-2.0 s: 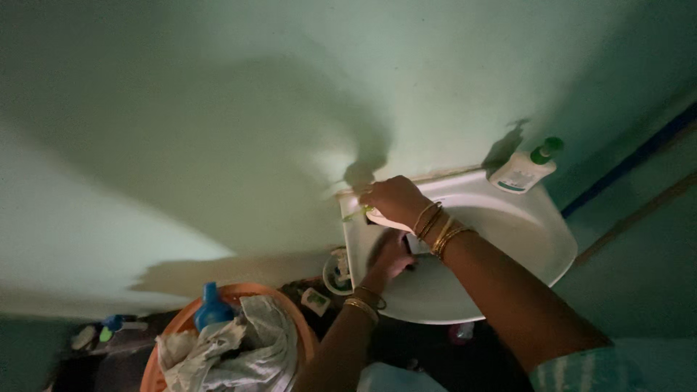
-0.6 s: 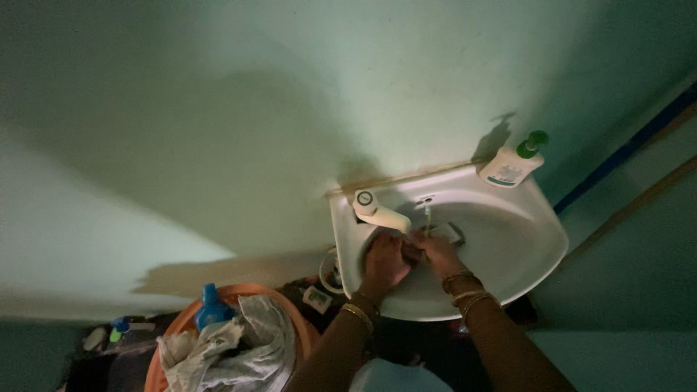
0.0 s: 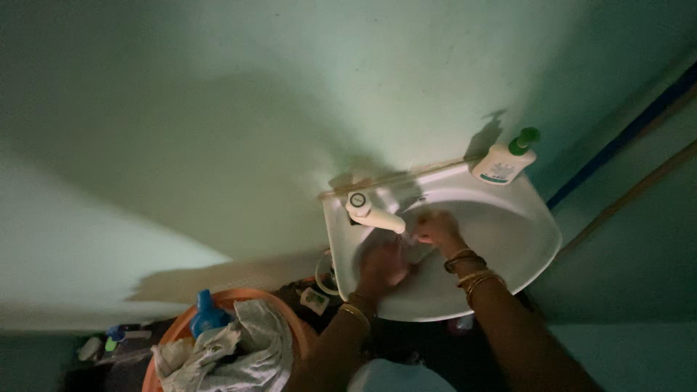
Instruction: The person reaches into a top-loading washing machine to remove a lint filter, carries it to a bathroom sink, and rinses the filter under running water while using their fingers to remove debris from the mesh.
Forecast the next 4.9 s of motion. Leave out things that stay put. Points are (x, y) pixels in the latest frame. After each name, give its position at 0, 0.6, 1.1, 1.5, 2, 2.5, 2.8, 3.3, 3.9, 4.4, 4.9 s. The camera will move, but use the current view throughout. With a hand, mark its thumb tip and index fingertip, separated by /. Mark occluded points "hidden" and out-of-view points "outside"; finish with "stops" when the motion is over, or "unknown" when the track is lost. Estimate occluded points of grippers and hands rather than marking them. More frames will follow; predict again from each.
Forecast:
gray hinged lint filter: (414, 249) (411, 251) (428, 250) (423, 242) (441, 231) (423, 242) (420, 244) (416, 241) (391, 257) (401, 246) (414, 242)
yellow-green toothbrush: (418, 228) (440, 230) (424, 225) (416, 225) (411, 250) (456, 230) (440, 228) (443, 231) (422, 236) (446, 233) (463, 231)
left hand: (411, 263)/(399, 247) (390, 249)/(401, 241) (398, 239)/(402, 235) (398, 241)/(406, 246) (394, 229)/(400, 227) (397, 238)/(398, 230) (401, 247)/(394, 233) (397, 241)/(402, 235) (382, 257)/(381, 248) (393, 269)/(395, 234) (398, 243)/(395, 241)
right hand: (415, 227)/(415, 227) (429, 237)/(428, 242) (427, 238)/(436, 232) (416, 233)/(420, 235) (402, 244)/(402, 241) (447, 240)/(459, 223) (443, 243)/(441, 242) (439, 236)/(442, 233) (415, 251)/(419, 249) (422, 231)/(422, 235) (440, 229)/(464, 231)

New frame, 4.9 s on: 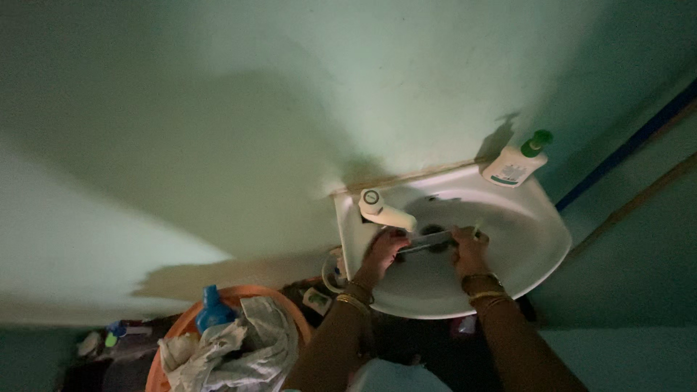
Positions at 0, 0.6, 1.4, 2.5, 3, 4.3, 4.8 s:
gray hinged lint filter: (427, 241) (414, 247) (411, 264) (427, 238) (459, 228) (462, 233) (461, 236)
yellow-green toothbrush: (477, 231) (428, 218) (348, 197) hidden (539, 193) (455, 242) (456, 244)
right hand: (454, 228)/(477, 231) (421, 219)/(415, 226) (370, 205)/(350, 196) (433, 222)/(444, 219) (531, 200)/(543, 192) (463, 243)/(464, 248) (465, 241)/(464, 242)

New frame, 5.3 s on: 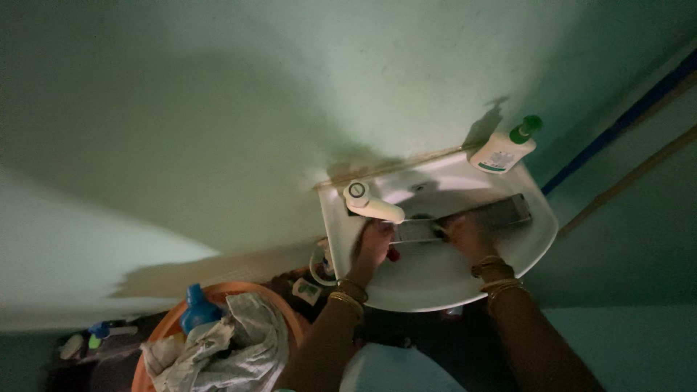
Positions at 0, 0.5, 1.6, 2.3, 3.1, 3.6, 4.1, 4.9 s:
yellow-green toothbrush: (440, 230) (439, 231) (439, 228) (423, 224) (424, 222) (425, 235) (418, 222) (423, 236)
right hand: (454, 227)/(454, 229) (452, 229)/(452, 232) (445, 231)/(445, 230) (435, 230)/(429, 223) (438, 226)/(433, 223) (432, 239)/(432, 235) (428, 233)/(423, 229) (429, 233)/(425, 232)

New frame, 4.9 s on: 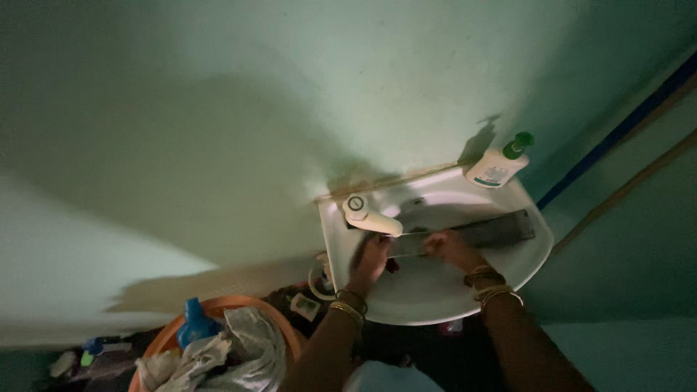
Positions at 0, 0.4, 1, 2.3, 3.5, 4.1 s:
yellow-green toothbrush: (420, 249) (418, 249) (418, 248) (420, 237) (410, 237) (430, 238)

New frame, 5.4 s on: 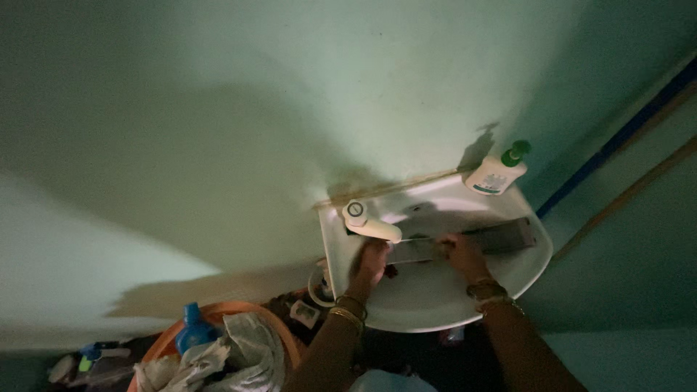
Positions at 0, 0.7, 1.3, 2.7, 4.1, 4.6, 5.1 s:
yellow-green toothbrush: (435, 245) (413, 244) (424, 251) (421, 247) (444, 254) (433, 247) (428, 246)
left hand: (388, 240)/(391, 235) (389, 241)/(394, 240) (390, 241)/(394, 237) (390, 238)/(391, 232) (400, 241)/(405, 250) (399, 243)/(402, 249) (394, 238)/(396, 240)
right hand: (445, 244)/(437, 244) (432, 243)/(426, 243) (428, 253)/(424, 251) (431, 250)/(425, 245) (448, 254)/(452, 256) (438, 258)/(440, 253) (436, 253)/(436, 246)

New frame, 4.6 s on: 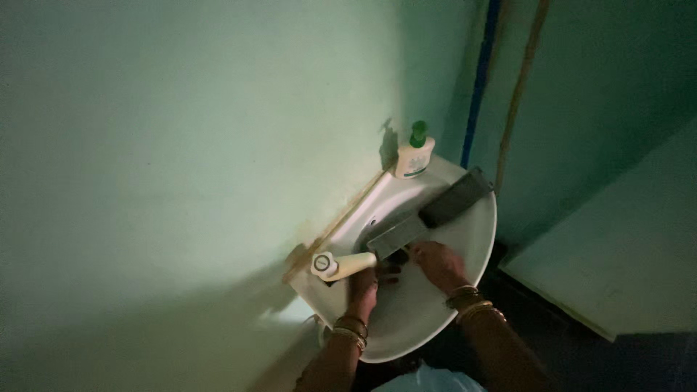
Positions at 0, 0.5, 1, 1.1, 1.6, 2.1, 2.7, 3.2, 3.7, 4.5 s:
left hand: (378, 263)/(384, 266) (371, 262)/(375, 262) (372, 258)/(380, 258) (371, 256)/(388, 261) (372, 260)/(379, 263) (373, 263)/(378, 268) (376, 267)/(376, 274) (389, 264)/(386, 259) (396, 261)/(386, 240) (395, 262)/(383, 260)
right hand: (417, 256)/(416, 250) (413, 254)/(410, 247) (421, 258)/(415, 249) (420, 258)/(415, 249) (421, 250)/(414, 243) (413, 251)/(414, 238) (414, 249)/(412, 250) (409, 249)/(410, 245) stops

